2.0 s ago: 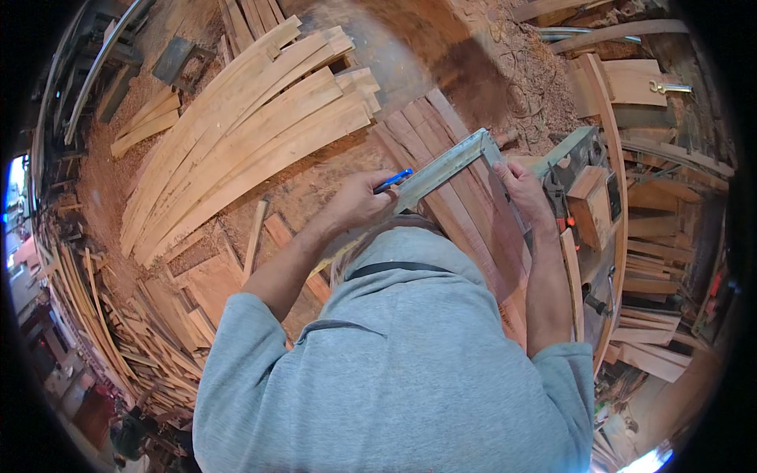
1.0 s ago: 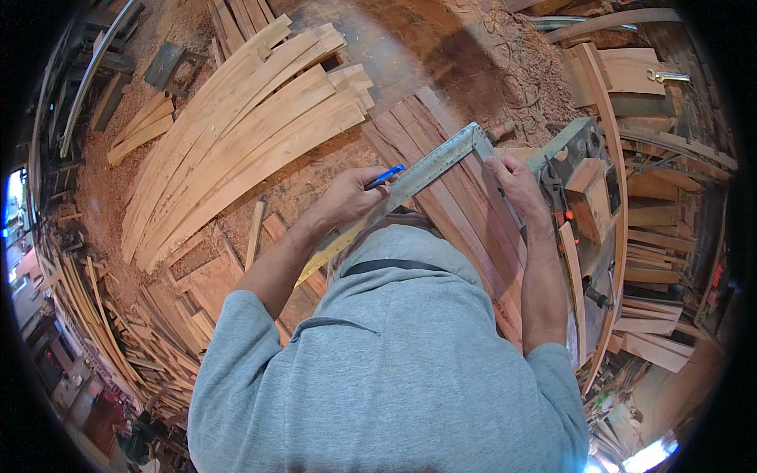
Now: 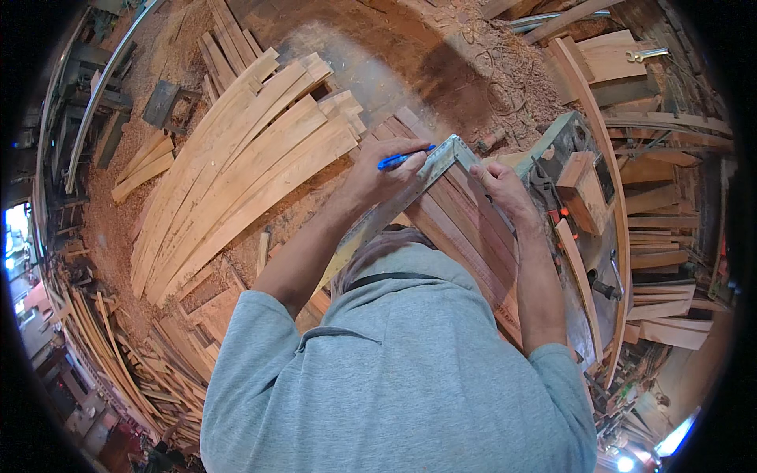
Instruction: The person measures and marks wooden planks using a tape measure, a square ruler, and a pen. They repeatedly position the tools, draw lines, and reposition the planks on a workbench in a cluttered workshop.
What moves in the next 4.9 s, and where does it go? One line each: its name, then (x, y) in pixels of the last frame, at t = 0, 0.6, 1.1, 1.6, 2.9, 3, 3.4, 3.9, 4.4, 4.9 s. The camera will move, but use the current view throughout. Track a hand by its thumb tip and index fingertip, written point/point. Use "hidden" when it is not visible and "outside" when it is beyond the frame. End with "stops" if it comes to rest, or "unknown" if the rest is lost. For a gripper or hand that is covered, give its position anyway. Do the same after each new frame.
metal L-shaped square ruler: (412, 189) (405, 194) (405, 193) (403, 195) (393, 170) (394, 169) (392, 169) (387, 169) (383, 172) (382, 172)
blue pen: (402, 157) (390, 171) (419, 147) (334, 166) (345, 198) (345, 198) (342, 195) (380, 134) (344, 174) (366, 148)
left hand: (426, 158)/(429, 146) (409, 177)/(412, 170) (436, 149)/(440, 141) (356, 165)/(364, 159) (363, 194)/(367, 181) (363, 193)/(368, 179) (358, 191)/(360, 178) (402, 136)/(409, 124) (367, 173)/(374, 166) (389, 147)/(397, 139)
right hand: (472, 167)/(477, 182) (475, 169)/(476, 179) (474, 165)/(478, 181) (473, 169)/(478, 182) (457, 150)/(466, 164) (457, 150)/(465, 165) (456, 149)/(464, 167) (451, 147)/(460, 168) stops

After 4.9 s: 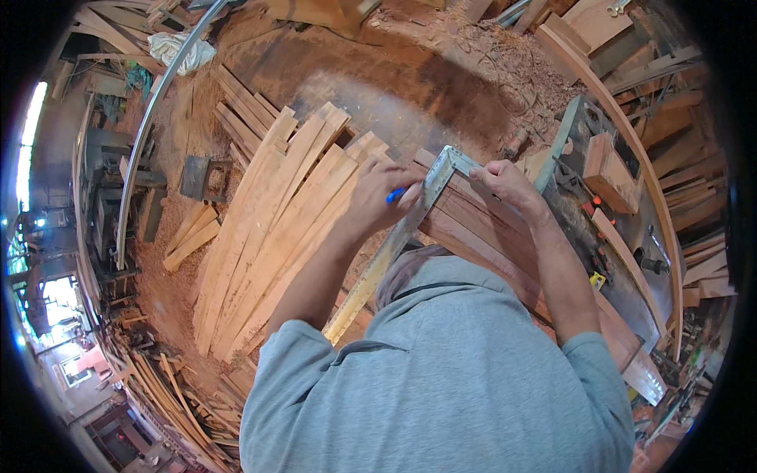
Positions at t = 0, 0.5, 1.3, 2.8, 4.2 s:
metal L-shaped square ruler: (416, 210) (407, 209) (422, 175) (642, 384) (679, 367)
blue pen: (396, 195) (352, 263) (381, 267) (624, 392) (670, 389)
yellow tape measure: (597, 281) (597, 281) (593, 283) (533, 420) (633, 434)
left hand: (416, 189)/(422, 180) (376, 252)/(378, 262) (404, 247)/(402, 253) (623, 395)/(620, 392) (670, 383)/(667, 382)
right hand: (471, 172)/(487, 190) (465, 170)/(476, 174) (590, 271)/(595, 267) (534, 423)/(519, 418) (635, 429)/(633, 432)

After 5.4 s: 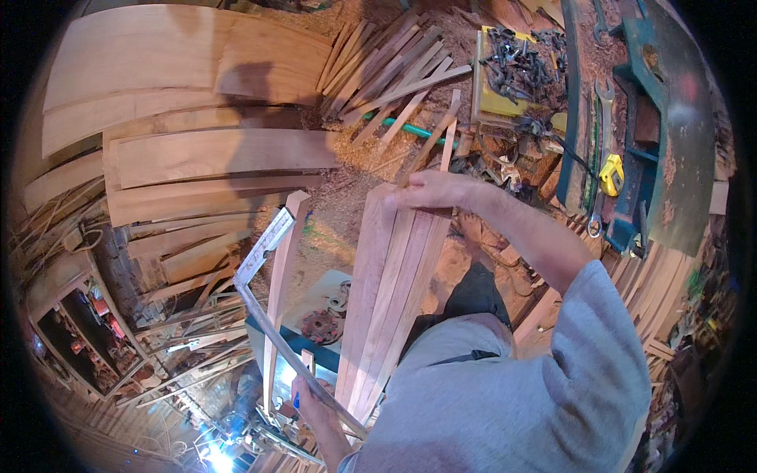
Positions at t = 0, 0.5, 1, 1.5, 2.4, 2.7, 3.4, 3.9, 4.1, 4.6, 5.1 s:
metal L-shaped square ruler: (272, 335) (267, 327) (259, 322) (268, 325) (354, 283) (385, 227) (370, 196) (368, 197) (365, 196) stops
blue pen: (296, 400) (293, 392) (289, 391) (298, 383) (293, 334) (303, 226) (427, 303) (423, 304) (423, 305) (419, 306) (414, 270)
left hand: (296, 378)/(305, 374) (292, 371)/(301, 368) (288, 367)/(296, 363) (298, 368)/(303, 362) (328, 341)/(304, 327) (335, 245)/(317, 223) (441, 309)/(442, 289) (441, 307)/(439, 287) (440, 308)/(439, 288) (438, 308)/(429, 285) (432, 265)/(433, 247)
right hand: (388, 195)/(407, 208) (385, 201)/(406, 192) (385, 195)/(401, 188) (383, 183)/(392, 178) (461, 231)/(450, 207) (480, 230)/(480, 227) (457, 225)/(461, 216) (454, 223)/(454, 207) (456, 221)/(454, 208) (452, 212)/(455, 214) (453, 210)/(455, 211)

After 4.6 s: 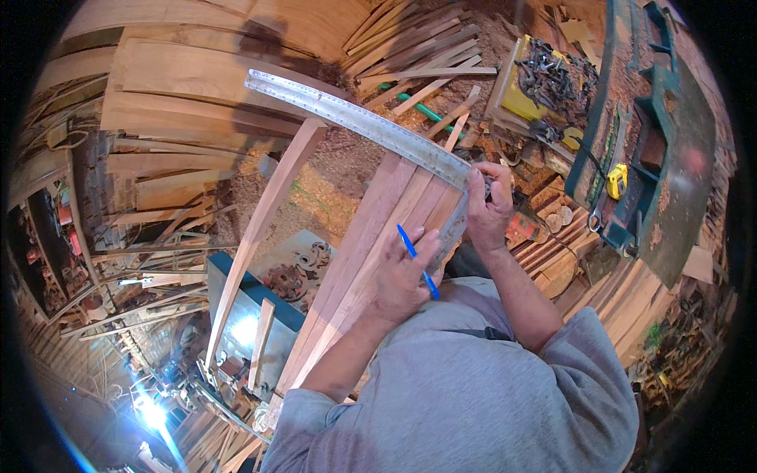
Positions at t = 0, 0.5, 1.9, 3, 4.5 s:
metal L-shaped square ruler: (390, 135) (388, 141) (369, 138) (368, 137) (683, 198)
blue pen: (418, 261) (429, 215) (374, 165) (381, 170) (318, 242)
left hand: (435, 269)/(435, 239) (449, 214)/(453, 196) (392, 162)/(392, 155) (398, 166)/(400, 160) (322, 234)/(329, 232)
right hand: (473, 173)/(474, 176) (475, 170)/(476, 172) (478, 170)/(478, 173) (479, 171)/(477, 177) (662, 191)/(679, 188)

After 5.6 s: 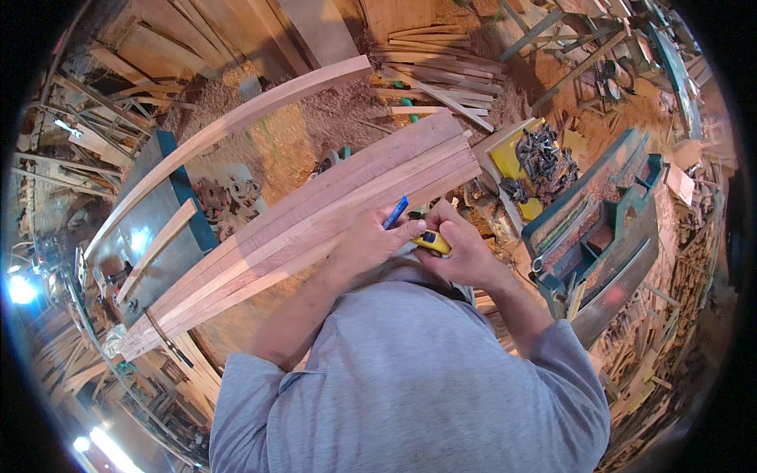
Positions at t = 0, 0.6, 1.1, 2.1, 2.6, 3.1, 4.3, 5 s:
blue pen: (395, 213) (323, 198) (339, 198) (310, 210) (315, 208) (316, 208) (394, 192) (396, 191)
yellow tape measure: (433, 242) (498, 130) (477, 124) (487, 126) stops
left hand: (424, 227)/(408, 234) (343, 201)/(327, 205) (355, 200)/(338, 201) (326, 209)/(311, 217) (331, 208)/(315, 215) (332, 207)/(317, 217) (413, 182)/(411, 167) (414, 179)/(413, 167)
right hand: (420, 257)/(424, 236) (487, 139)/(485, 131) (464, 139)/(470, 128) (473, 138)/(475, 125) (476, 139)/(481, 125) stops

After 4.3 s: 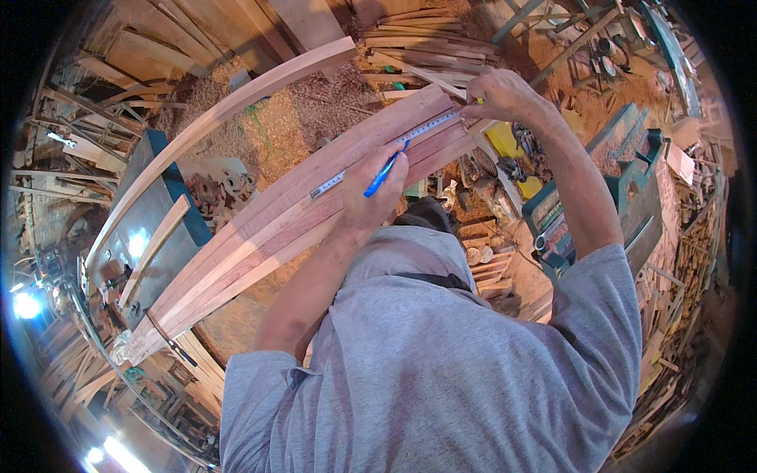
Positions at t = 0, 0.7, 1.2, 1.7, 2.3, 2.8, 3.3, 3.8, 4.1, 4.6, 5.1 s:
metal L-shaped square ruler: (639, 234) (639, 234) (639, 234) (639, 234) (639, 234) (639, 234) (692, 330) (423, 90) (371, 124) stops
blue pen: (384, 171) (387, 170) (384, 198) (349, 194) (346, 202) (349, 197) (359, 213) (371, 236) (335, 264) (330, 256) (332, 253)
yellow tape measure: (478, 102) (478, 102) (503, 102) (559, 175) (598, 252) stops
left hand: (404, 159)/(401, 145) (404, 156)/(403, 144) (407, 190)/(409, 178) (367, 185)/(378, 177) (377, 187)/(383, 189) (373, 183)/(378, 191) (390, 199)/(397, 192) (382, 246)/(379, 206) (347, 258)/(341, 237) (333, 259)/(326, 237) (335, 256)/(328, 238)
right hand: (467, 115)/(477, 100) (466, 116)/(476, 102) (487, 111)/(494, 101) (626, 258)/(618, 275) (587, 284)/(588, 287) (575, 301)/(564, 299) (597, 320)/(598, 319) (430, 197)/(430, 183) (385, 223)/(382, 212) (374, 233)/(370, 232) (378, 247)/(380, 237)

